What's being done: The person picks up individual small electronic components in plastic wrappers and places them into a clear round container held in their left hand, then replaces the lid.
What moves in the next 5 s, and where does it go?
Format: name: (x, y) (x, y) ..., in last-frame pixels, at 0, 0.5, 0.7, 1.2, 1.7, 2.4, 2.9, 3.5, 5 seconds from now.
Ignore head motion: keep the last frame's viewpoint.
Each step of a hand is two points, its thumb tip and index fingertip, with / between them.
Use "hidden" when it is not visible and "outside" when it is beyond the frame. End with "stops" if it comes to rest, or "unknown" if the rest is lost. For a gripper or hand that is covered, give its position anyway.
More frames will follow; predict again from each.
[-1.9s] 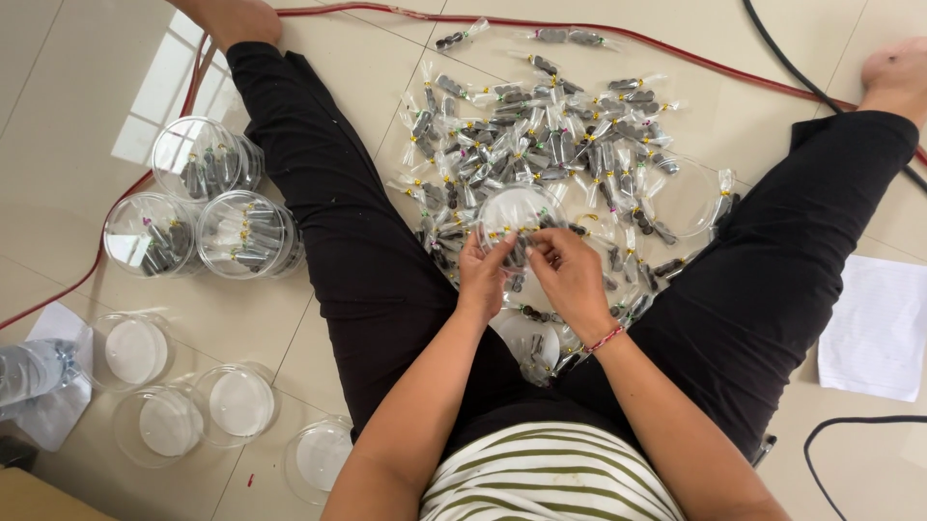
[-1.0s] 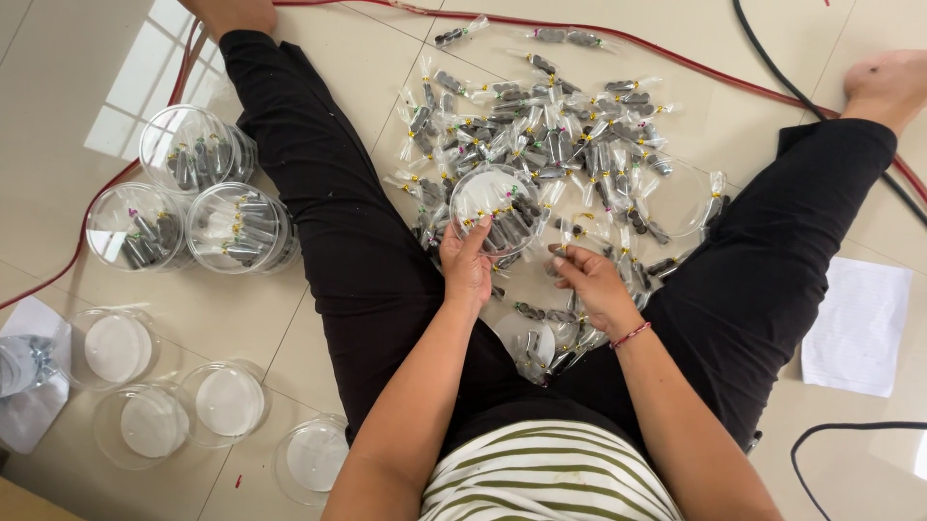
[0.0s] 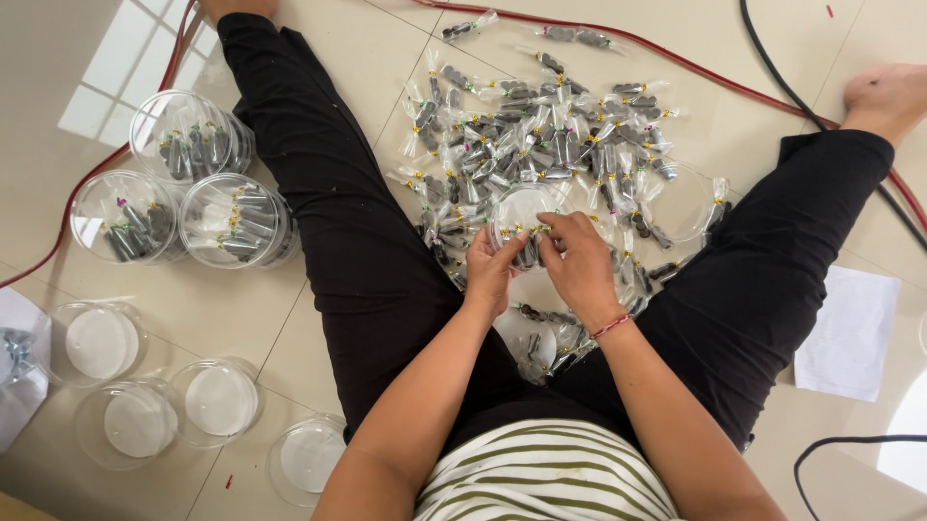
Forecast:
clear round container of wrapped pieces: (527, 227) (496, 203) (498, 207) (500, 212) (464, 195) (512, 217) (519, 225) (523, 231) (546, 248)
clear round plastic lid: (678, 203) (678, 203) (678, 203) (678, 203) (678, 203) (678, 203) (678, 203) (678, 203) (692, 217)
dark piece in clear wrapper: (530, 311) (530, 311) (531, 309) (562, 289) stops
dark piece in clear wrapper: (501, 292) (501, 292) (501, 292) (501, 292) (510, 283) (548, 226) (561, 224) hidden hidden
left hand: (526, 232)/(511, 227) (489, 213)/(475, 211) (491, 216)/(477, 213) (492, 218)/(478, 211) (458, 203)/(443, 202) (506, 225)/(491, 215) (514, 229)/(500, 220) (508, 223)/(507, 224) (526, 238)/(521, 243)
right hand: (542, 238)/(540, 220) (547, 287)/(543, 278) (526, 317)/(528, 300) (574, 270)/(577, 263) (509, 293)/(511, 282) (555, 235)/(559, 224) (562, 227)/(562, 216) (498, 288)/(525, 218) (728, 212)/(729, 210)

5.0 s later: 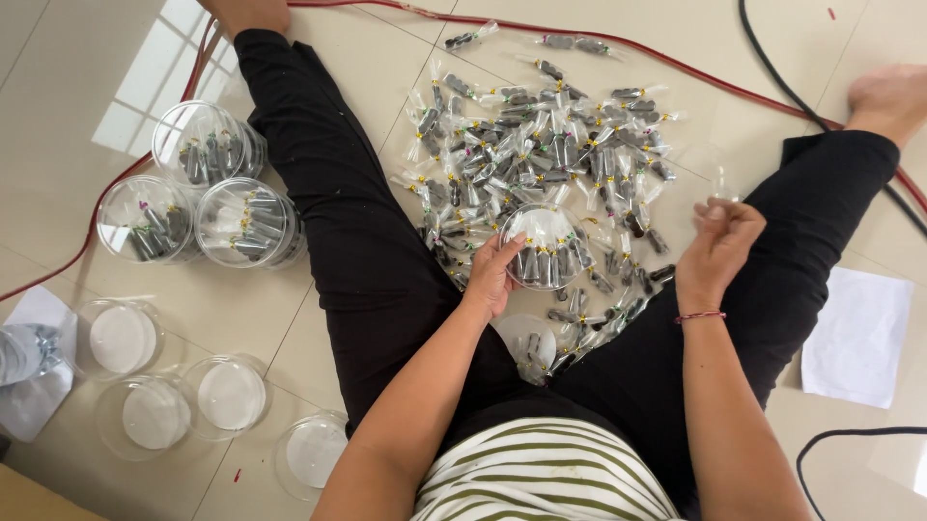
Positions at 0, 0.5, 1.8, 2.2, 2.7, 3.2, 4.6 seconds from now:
clear round container of wrapped pieces: (543, 247) (537, 249) (550, 247) (548, 250) (549, 254) (554, 286) (550, 300)
clear round plastic lid: (687, 214) (613, 252) (550, 243) (545, 246) (552, 250) (562, 282) (558, 299)
left hand: (523, 237)/(519, 242) (498, 229)/(507, 241) (519, 228)/(527, 235) (519, 231)/(530, 237) (518, 236)/(530, 243) (529, 256)/(588, 268) (518, 262)/(573, 276)
right hand: (722, 209)/(724, 208) (621, 236)/(646, 211) (527, 295)/(541, 207) (523, 294)/(540, 206) (524, 301)/(545, 215) (532, 339)/(545, 247) (516, 354)/(542, 263)

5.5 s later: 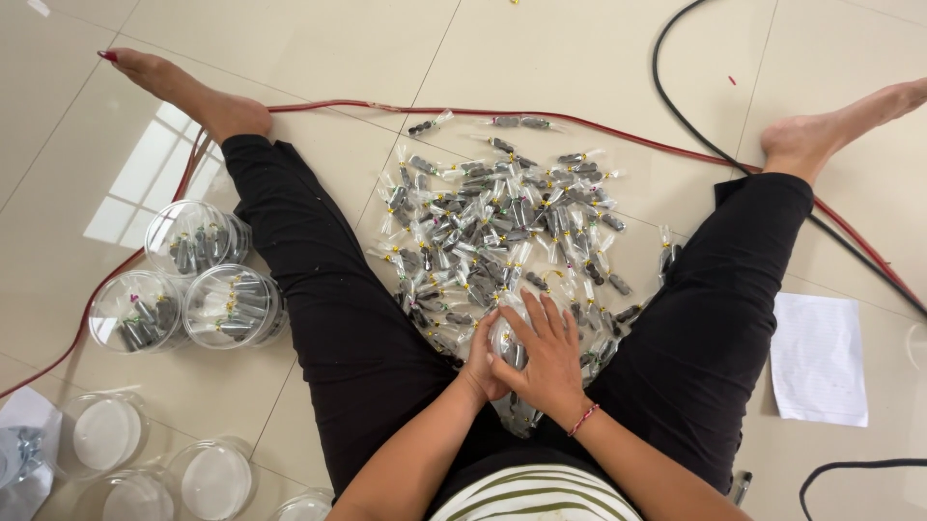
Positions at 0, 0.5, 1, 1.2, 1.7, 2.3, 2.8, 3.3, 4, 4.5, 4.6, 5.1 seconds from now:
clear round container of wrapped pieces: (519, 340) (516, 337) (510, 336) (507, 332) (513, 330) (504, 334) (505, 324) (498, 334) (491, 334) (498, 333) (500, 334) (509, 341)
clear round plastic lid: (523, 337) (520, 336) (512, 333) (511, 329) (514, 329) (507, 330) (508, 320) (502, 330) (494, 330) (502, 330) (503, 331) (511, 338)
left hand: (495, 308)/(542, 318) (486, 316)/(537, 321) (483, 305)/(532, 312) (486, 302)/(533, 310) (476, 314)/(521, 320) (461, 295)/(511, 278) (411, 311)/(445, 276) (454, 327)/(469, 268) (459, 317)/(484, 288) (459, 312)/(491, 293) (458, 311)/(492, 294) (441, 313)/(477, 308)
right hand: (488, 358)/(500, 309) (488, 355)/(505, 293) (488, 383)/(476, 322) (476, 368)/(479, 307) (477, 347)/(505, 287) (488, 384)/(460, 329) (475, 340)/(486, 290) (463, 351)/(484, 284) (468, 369)/(461, 309) (469, 335)/(491, 288) (469, 331)/(494, 285) (485, 398)/(467, 321)

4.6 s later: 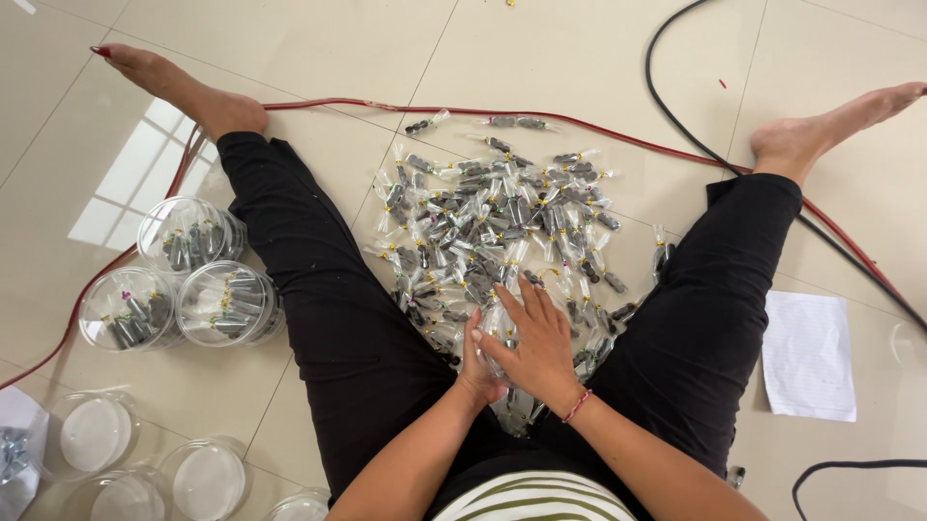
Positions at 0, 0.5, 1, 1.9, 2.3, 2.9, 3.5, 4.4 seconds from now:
left hand: (460, 314)/(493, 297) (442, 316)/(477, 311) (476, 308)/(510, 320) unknown
right hand: (474, 333)/(497, 288) (489, 401)/(471, 324) (480, 365)/(481, 306) (475, 388)/(480, 309) (489, 387)/(469, 329) (484, 343)/(498, 299) (476, 393)/(477, 312) (481, 349)/(497, 304)

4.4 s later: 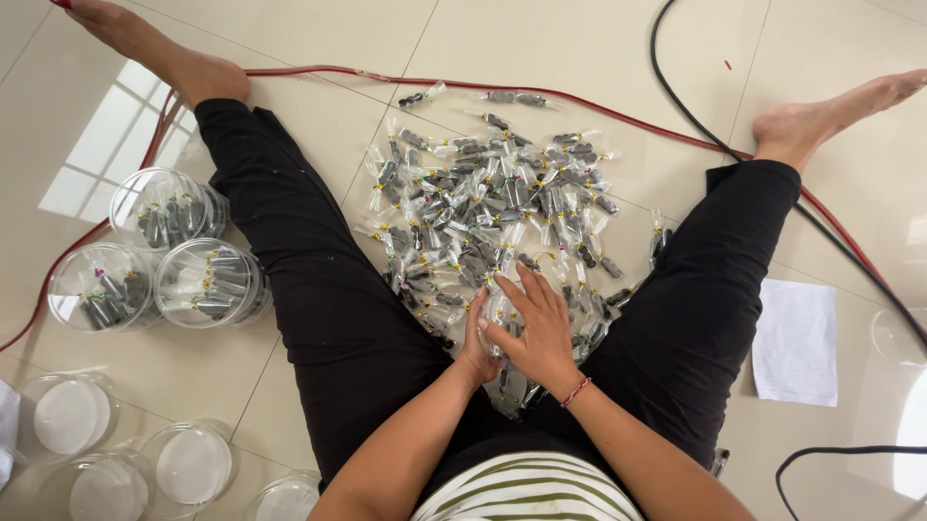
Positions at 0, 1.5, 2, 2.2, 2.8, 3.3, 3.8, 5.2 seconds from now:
clear round container of wrapped pieces: (505, 314) (501, 314) (509, 318) (500, 319) (495, 315) (507, 321) (522, 322) (312, 262)
clear round plastic lid: (510, 311) (505, 311) (509, 318) (502, 317) (498, 312) (510, 318) (524, 319) (311, 258)
left hand: (475, 284)/(491, 308) (468, 282)/(510, 297) (458, 303)/(500, 305) (465, 282)/(516, 284) (462, 281)/(478, 310) (461, 292)/(510, 288) (502, 306)/(505, 294) (289, 268)/(272, 265)
right hand: (480, 323)/(496, 277) (474, 332)/(485, 279) (471, 326)/(486, 275) (466, 361)/(465, 286) (470, 314)/(482, 272) (548, 283)/(541, 261) (535, 306)/(544, 281) (546, 297)/(553, 273)

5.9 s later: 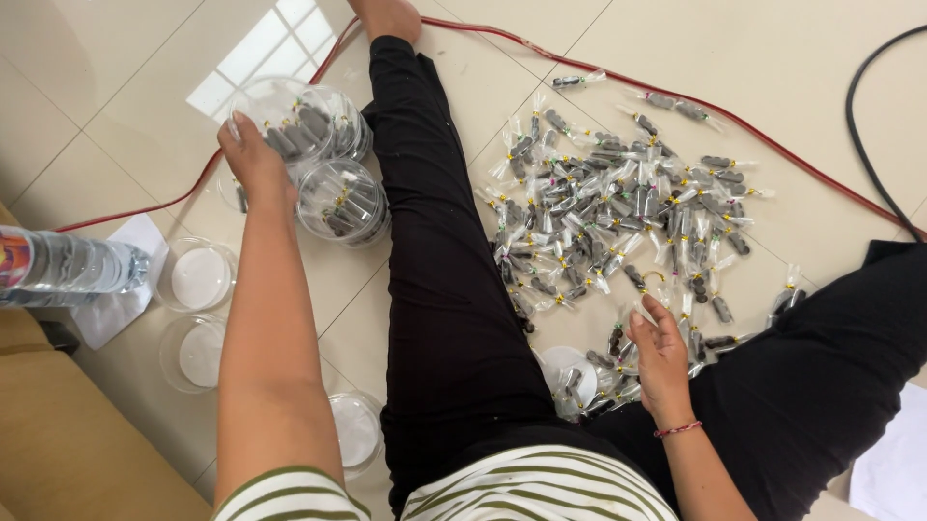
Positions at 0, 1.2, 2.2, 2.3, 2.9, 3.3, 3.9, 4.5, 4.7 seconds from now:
clear round container of wrapped pieces: (284, 124) (311, 111) stops
clear round plastic lid: (281, 120) (308, 107) stops
empty clear container with white liner: (200, 276) (200, 276) (203, 266) (205, 265) (220, 250) (223, 253) (606, 316) (605, 279) (584, 256)
clear round plastic lid: (194, 275) (194, 275) (199, 266) (201, 265) (214, 249) (218, 251) (623, 328) (666, 303) (678, 309)
left hand: (236, 111)/(231, 119) (237, 98)/(223, 94) (242, 258)/(155, 264) (241, 259)/(157, 265) (255, 240)/(169, 241) (242, 238)/(168, 242) (603, 368)/(634, 305) (596, 303)/(569, 247) (564, 263)/(545, 234)
right hand: (638, 319)/(648, 300) (642, 319)/(647, 304) (633, 319)/(638, 304) (634, 318)/(638, 304) (636, 321)/(642, 307) (621, 320)/(626, 304) (645, 339)/(638, 283) (690, 294)/(690, 298) (693, 306)/(714, 301)

